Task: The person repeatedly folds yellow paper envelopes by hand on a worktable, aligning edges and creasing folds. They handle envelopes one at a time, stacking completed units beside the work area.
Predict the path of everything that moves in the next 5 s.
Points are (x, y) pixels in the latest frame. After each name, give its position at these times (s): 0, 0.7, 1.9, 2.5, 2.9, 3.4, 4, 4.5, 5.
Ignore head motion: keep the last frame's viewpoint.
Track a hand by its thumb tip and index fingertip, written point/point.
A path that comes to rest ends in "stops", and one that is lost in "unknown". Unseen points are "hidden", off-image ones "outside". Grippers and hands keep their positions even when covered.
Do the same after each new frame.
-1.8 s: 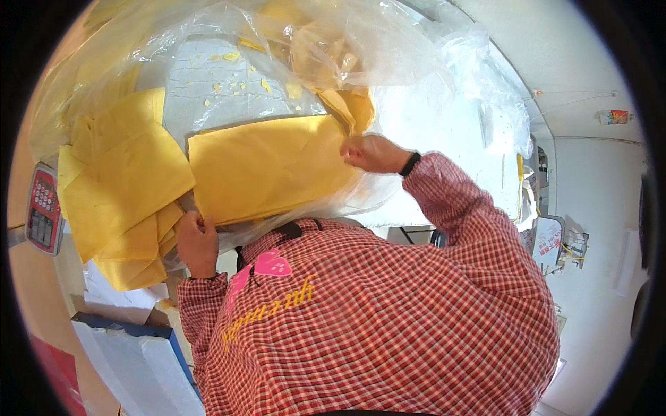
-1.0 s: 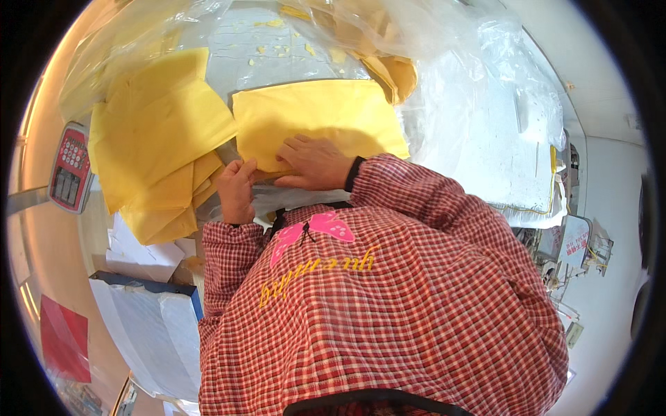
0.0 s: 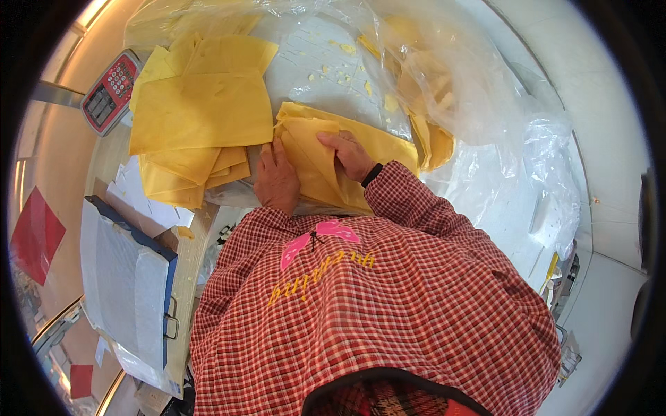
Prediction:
stack of folded yellow sheets: (349, 161) (343, 172) (344, 175) (343, 177) (344, 179) (345, 182) (347, 182) (351, 179) (361, 181)
left hand: (287, 160)/(276, 138) (290, 136)/(286, 130) (297, 142)/(293, 143) (303, 141)/(296, 146) (305, 140)/(299, 137) (304, 148)/(296, 138) (304, 147)/(300, 143) (324, 144)/(310, 124) (324, 127)/(315, 123)
right hand: (320, 133)/(309, 142) (311, 142)/(308, 136) (316, 145)/(316, 148) (313, 148)/(321, 151) (319, 149)/(321, 153) (313, 152)/(320, 151) (318, 153)/(322, 152) (347, 143)/(338, 140) (335, 120)/(330, 113)

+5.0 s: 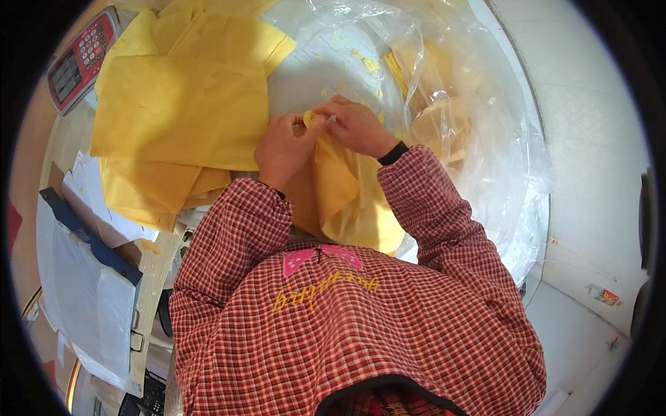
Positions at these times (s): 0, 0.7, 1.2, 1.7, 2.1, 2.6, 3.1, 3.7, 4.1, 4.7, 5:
stack of folded yellow sheets: (341, 189) (336, 204) (337, 202) (336, 200) (337, 199) (338, 199) (339, 205) (337, 192) (335, 181) (324, 171) (314, 162)
single yellow sheet: hidden hidden hidden hidden hidden (327, 182) (334, 181) (342, 188) (331, 171) (333, 153) (329, 143)
left hand: (310, 127)/(300, 119) (302, 153)/(306, 156) (308, 173)/(290, 150) (291, 186)/(289, 169) (291, 183)/(291, 168) (273, 165)/(289, 167) (269, 150)/(300, 165) (302, 210)/(311, 205) (307, 202)/(313, 196) (300, 189)/(315, 176) (291, 164)/(299, 153)
right hand: (324, 123)/(319, 112) (327, 154)/(326, 146) (337, 155)/(345, 151) (340, 168)/(345, 165) (337, 172)/(342, 169) (339, 198)/(336, 194) (377, 206)/(376, 198) (389, 167)/(392, 159) (328, 225)/(345, 202) (335, 172)/(333, 180) (319, 153)/(318, 161)

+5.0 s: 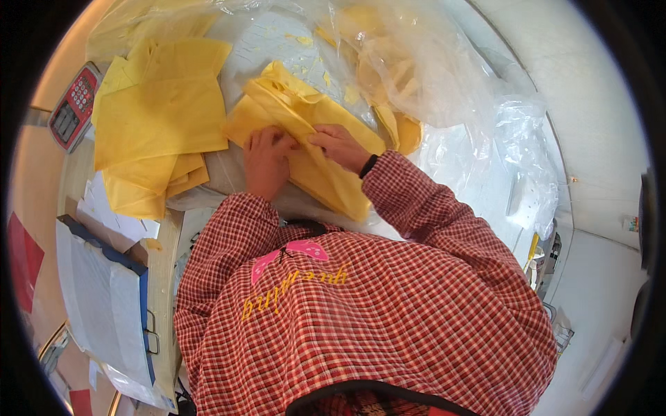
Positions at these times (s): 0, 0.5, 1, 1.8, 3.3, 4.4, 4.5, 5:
stack of folded yellow sheets: (307, 148) (282, 151) (275, 144) (268, 162) (280, 198) (288, 189) (288, 190) (281, 194)
single yellow sheet: (317, 125) (304, 129) (290, 124) (288, 136) (328, 167) (330, 166) (335, 170) (327, 176)
clear plastic cover sheet: (416, 62) (416, 62) (416, 62) (416, 62) (416, 62) (416, 62) (416, 62) (424, 77)
left hand: (284, 154)/(291, 141) (276, 136)/(265, 115) (273, 136)/(254, 116) (269, 157)/(252, 138) (262, 171)/(255, 140) (288, 134)/(276, 105) (289, 137)/(276, 108) (284, 144)/(278, 112)
right hand: (308, 136)/(311, 146) (294, 193)/(309, 191) (289, 206)/(318, 198) (320, 128)/(338, 122) (347, 168)/(339, 182) (330, 122)/(309, 125) (343, 127)/(321, 124) (449, 124)/(430, 115)

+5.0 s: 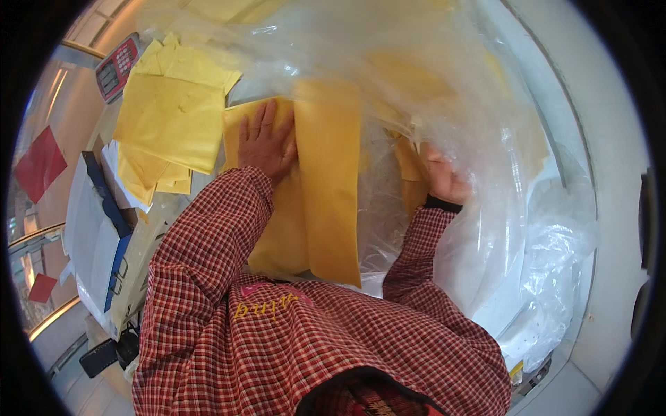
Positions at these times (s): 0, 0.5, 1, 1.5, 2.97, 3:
stack of folded yellow sheets: (281, 192) (282, 188) (279, 193) (288, 195) (281, 164) (281, 164)
single yellow sheet: (329, 182) (327, 179) (330, 181) (346, 176) (169, 95) (169, 95)
clear plastic cover sheet: (437, 104) (419, 118) stops
left hand: (292, 143)/(290, 111) (295, 141)/(293, 111) (287, 139)/(284, 111) (291, 140)/(285, 111) (247, 174)/(249, 163) (244, 168)/(249, 158)
right hand: (461, 151)/(443, 139) (332, 191)/(338, 197) (351, 175)/(337, 177) (394, 178)/(386, 160) (251, 135)/(268, 124) (263, 140)/(279, 130)

